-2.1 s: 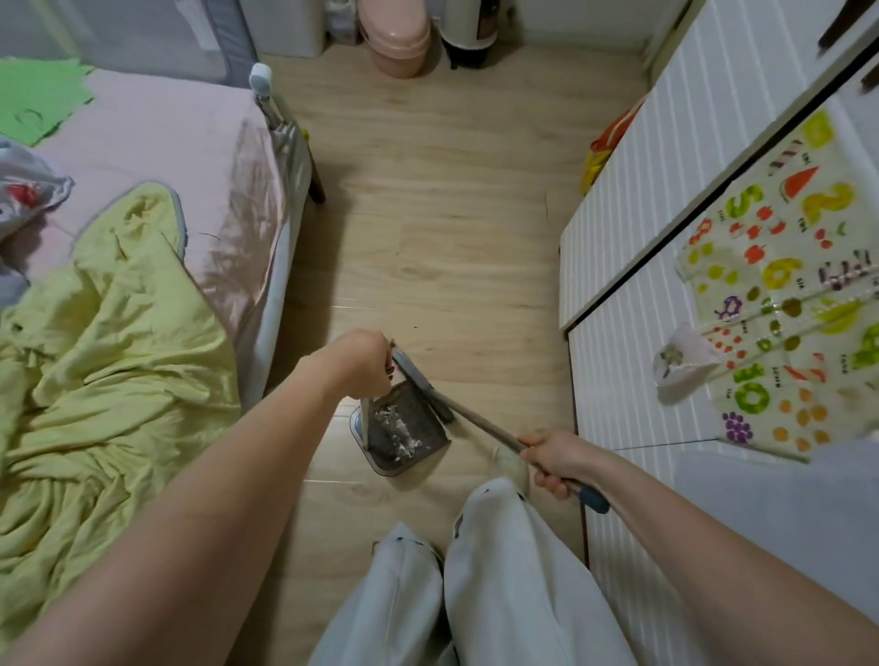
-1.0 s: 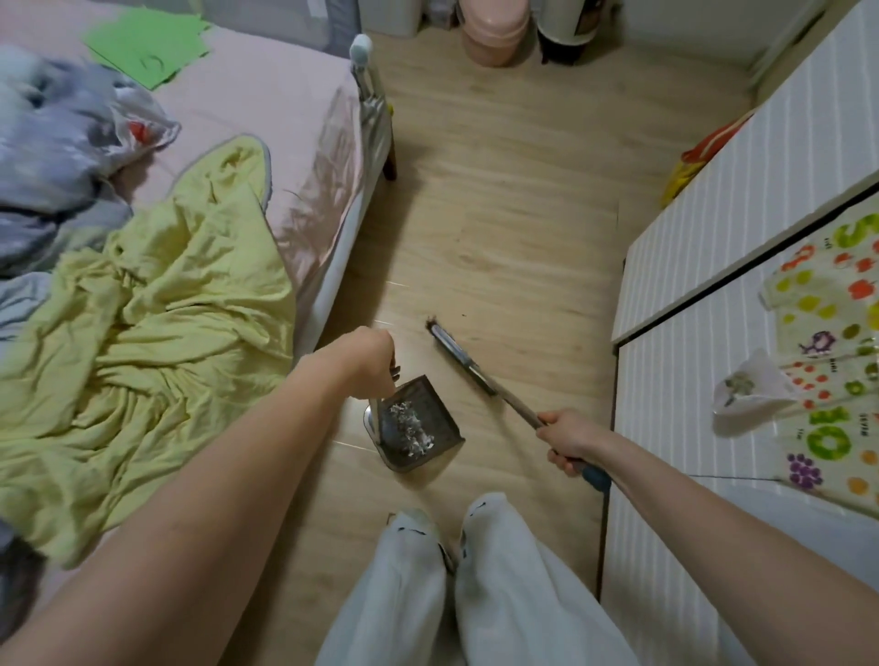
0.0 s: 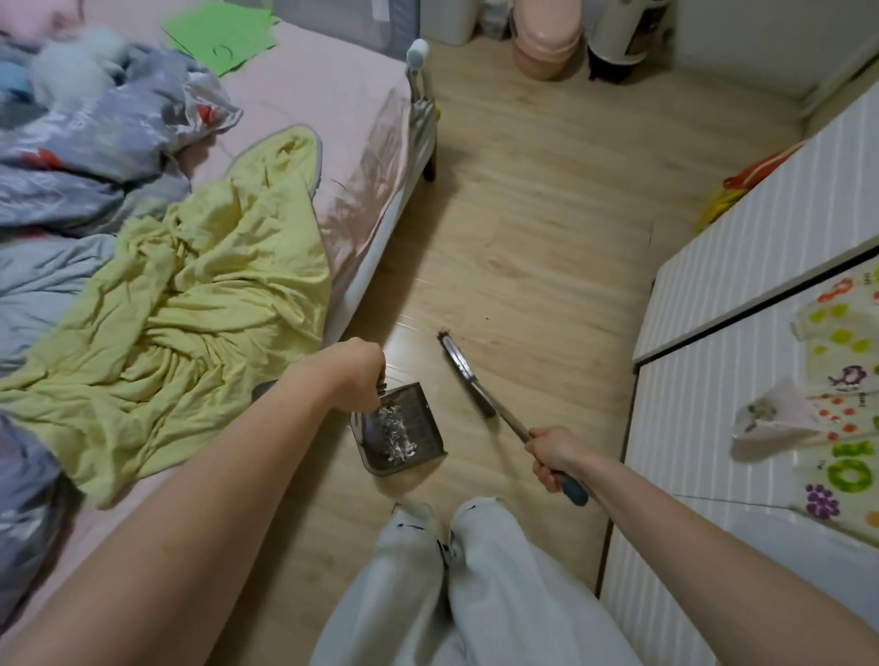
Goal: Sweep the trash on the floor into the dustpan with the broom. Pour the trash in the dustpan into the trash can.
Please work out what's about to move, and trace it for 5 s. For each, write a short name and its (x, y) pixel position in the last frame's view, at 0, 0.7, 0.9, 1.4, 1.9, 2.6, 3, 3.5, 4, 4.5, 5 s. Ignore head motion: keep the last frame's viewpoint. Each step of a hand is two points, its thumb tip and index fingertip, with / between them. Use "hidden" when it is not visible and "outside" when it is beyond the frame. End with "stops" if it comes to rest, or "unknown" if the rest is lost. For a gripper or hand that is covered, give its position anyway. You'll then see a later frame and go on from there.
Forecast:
broom with metal handle: (500, 409) (444, 441) (480, 411) (558, 357) (559, 328) (662, 207) (679, 136) (688, 62) outside outside outside
gray long-handled dustpan: (398, 430) (374, 447) (412, 418) (496, 310) (522, 216) (623, 69) (620, 28) outside outside outside outside
pile of small trash scraps: (396, 435) (396, 435) (395, 436) (525, 326) (555, 198) outside outside outside outside outside outside
left hand: (365, 396)/(365, 394) (326, 404)/(332, 403) (363, 377)/(368, 376) (430, 321)/(432, 320) (465, 237)/(465, 235) (578, 51)/(579, 54) outside/(577, 14) outside outside outside outside
right hand: (540, 447)/(524, 443) (497, 463)/(484, 458) (525, 453)/(518, 437) (577, 415)/(578, 392) (583, 370)/(571, 362) (689, 213)/(686, 217) (701, 135)/(713, 119) (712, 39)/(716, 24) outside outside outside

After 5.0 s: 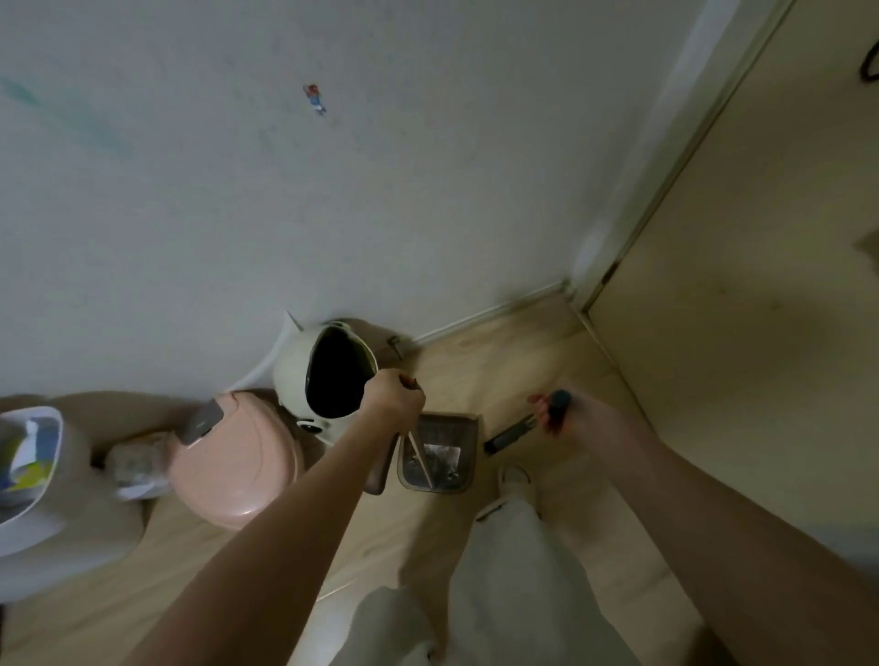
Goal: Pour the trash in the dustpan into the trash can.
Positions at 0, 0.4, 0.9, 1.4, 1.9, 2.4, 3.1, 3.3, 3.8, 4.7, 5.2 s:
broom with metal handle: (523, 427) (553, 358) (534, 280) (521, 267) stops
gray long-handled dustpan: (439, 453) (493, 327) (495, 256) (493, 250) (513, 275) (540, 409) (485, 491) (492, 492) (418, 443) (376, 348) (368, 358)
pile of small trash scraps: (438, 466) (493, 337) (498, 262) (498, 257) (515, 281) (527, 416) (479, 516) (459, 488) (423, 439) (374, 358) (364, 358)
left hand: (412, 393)/(417, 397) (465, 304)/(467, 303) (478, 256)/(487, 257) (481, 244)/(490, 249) (496, 256)/(501, 259) (572, 175)/(585, 183) (519, 377)/(517, 373) (515, 357)/(514, 340) (450, 455)/(405, 449) (347, 357)/(347, 358) (331, 378)/(332, 382)
right hand: (553, 392)/(537, 396) (572, 310)/(561, 310) (524, 218)/(519, 214) (507, 182)/(500, 202) (524, 308)/(515, 306) (515, 329)/(519, 350) (535, 220)/(537, 239) (489, 348)/(482, 351) (380, 325)/(388, 333) (403, 382)/(393, 374) (391, 364)/(366, 353)

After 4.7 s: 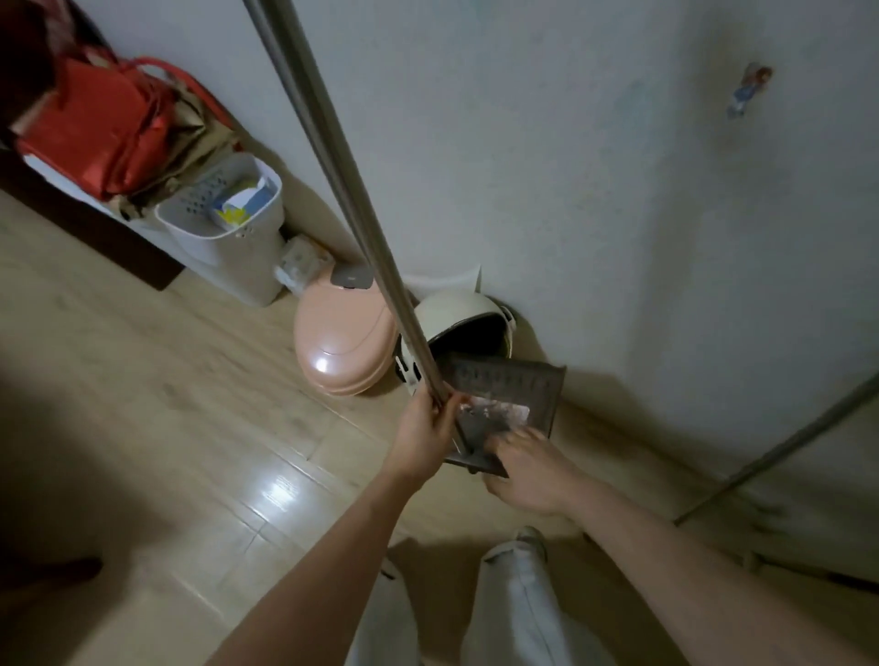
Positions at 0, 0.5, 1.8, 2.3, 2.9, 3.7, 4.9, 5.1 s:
gray long-handled dustpan: (494, 412) (479, 392) (485, 382) (491, 379) (482, 402) (469, 440) (344, 473) (330, 460)
pile of small trash scraps: (483, 419) (483, 389) (474, 365) hidden hidden hidden hidden hidden
left hand: (458, 395)/(458, 395) (434, 383)/(433, 383) (414, 346)/(408, 351) (428, 355)/(422, 358) (417, 331)/(415, 339) (398, 392)/(394, 390) (244, 504)/(237, 502) (250, 494)/(242, 492)
right hand: (482, 471)/(486, 445) (501, 416)/(493, 380) (500, 401)/(494, 383) (514, 400)/(505, 392) (517, 389)/(491, 362) (478, 491)/(456, 435) (338, 517)/(327, 515) (331, 499)/(320, 499)

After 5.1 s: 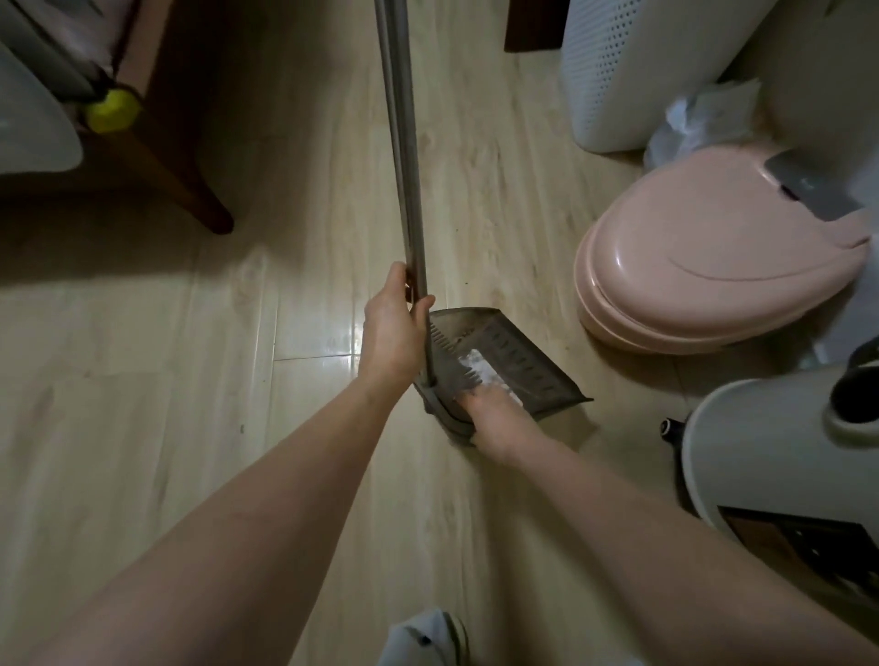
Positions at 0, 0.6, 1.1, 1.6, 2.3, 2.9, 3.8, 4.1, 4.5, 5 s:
gray long-handled dustpan: (492, 371) (469, 354) (467, 366) (470, 368) (470, 368) (470, 368) (470, 368) (470, 368) (470, 368) hidden
left hand: (427, 290)/(421, 276) (381, 323)/(378, 312) (434, 380)/(417, 374) outside outside outside unknown
right hand: (481, 421)/(465, 402) (438, 418)/(427, 382) (532, 507)/(518, 490) outside outside outside unknown

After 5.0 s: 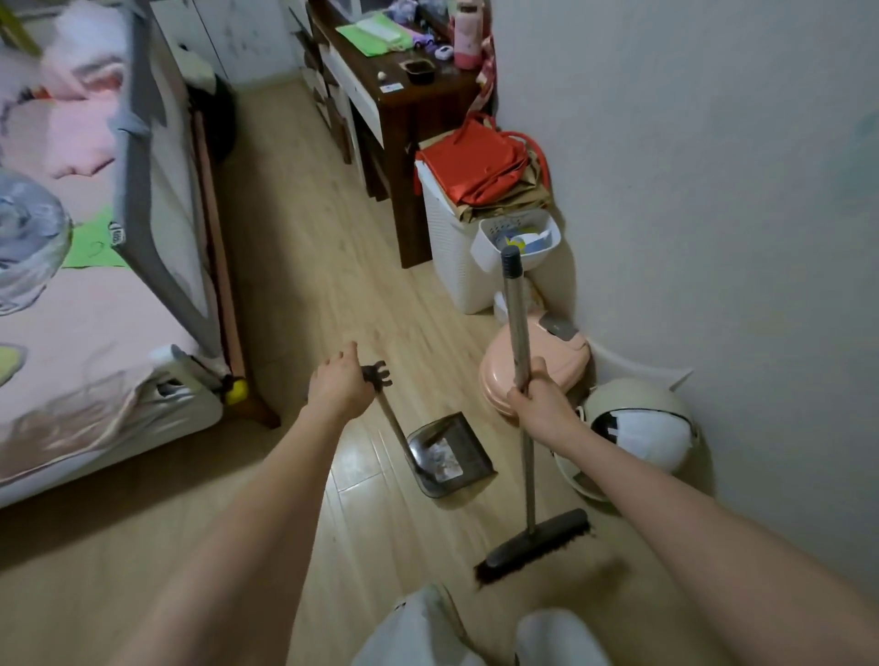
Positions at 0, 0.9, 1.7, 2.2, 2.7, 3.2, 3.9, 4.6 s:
broom with metal handle: (526, 419) (469, 385) (463, 375) (477, 402) (594, 464) (790, 514) outside outside
gray long-handled dustpan: (448, 455) (426, 521) (426, 521) (446, 524) (507, 547) (711, 641) (850, 618) (859, 619)
left hand: (364, 382)/(353, 347) (437, 387)/(448, 371) (441, 408)/(461, 372) (467, 425)/(481, 379) (611, 460)/(625, 447) (788, 463)/(806, 463) (774, 463)/(751, 460) (752, 438)/(736, 438)
right hand: (513, 386)/(520, 377) (447, 346)/(452, 363) (440, 340)/(436, 340) (478, 378)/(468, 344) (592, 476)/(590, 448) (817, 519)/(827, 520) outside outside

